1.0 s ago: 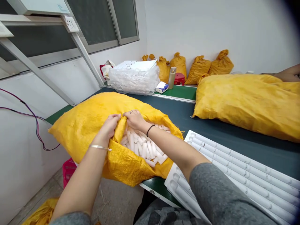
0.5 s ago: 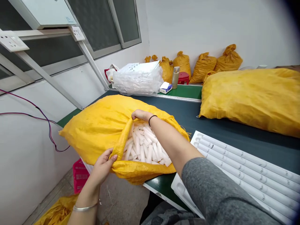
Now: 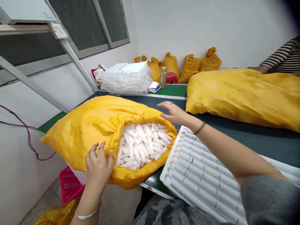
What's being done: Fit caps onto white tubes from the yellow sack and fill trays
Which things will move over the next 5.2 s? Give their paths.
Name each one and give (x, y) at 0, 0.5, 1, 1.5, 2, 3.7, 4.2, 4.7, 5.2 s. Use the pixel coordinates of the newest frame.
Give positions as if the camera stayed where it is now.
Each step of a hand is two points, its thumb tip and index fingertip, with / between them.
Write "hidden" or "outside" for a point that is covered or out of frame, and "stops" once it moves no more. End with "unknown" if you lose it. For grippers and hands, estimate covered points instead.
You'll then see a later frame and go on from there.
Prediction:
yellow woven sack of white caps: (108, 139) (167, 140) stops
white grooved tray of tubes: (213, 178) (213, 178) (213, 178) (213, 178) (213, 178) (231, 183) (218, 180) (213, 180) (209, 177)
translucent white cap: hidden hidden (223, 155) (260, 169) (281, 179) outside stops
left hand: (113, 151)/(108, 141) (149, 134)/(151, 133) (223, 160)/(225, 151) (266, 179)/(272, 165) (263, 180)/(290, 175) (171, 152)/(169, 146) (167, 151)/(165, 147) stops
right hand: (161, 115)/(157, 107) outside outside/(293, 155) outside outside/(297, 177) outside outside/(297, 171) outside outside

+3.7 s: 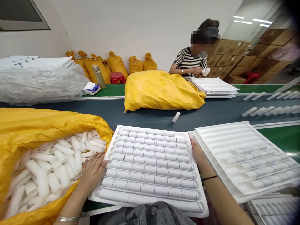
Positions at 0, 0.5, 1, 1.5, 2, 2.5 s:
white grooved tray of tubes: (150, 166) (145, 167) (144, 167) (144, 166) (147, 167) (149, 167)
left hand: (104, 160)/(106, 154) (99, 162)/(101, 156) (102, 162)/(104, 156) (101, 160)/(103, 155) (96, 163)/(97, 152) (91, 144)/(96, 143)
right hand: (192, 140)/(186, 136) (189, 139)/(185, 136) (197, 170)/(194, 174) (194, 175)/(193, 170) (187, 147)/(184, 144) (181, 143)/(180, 140)

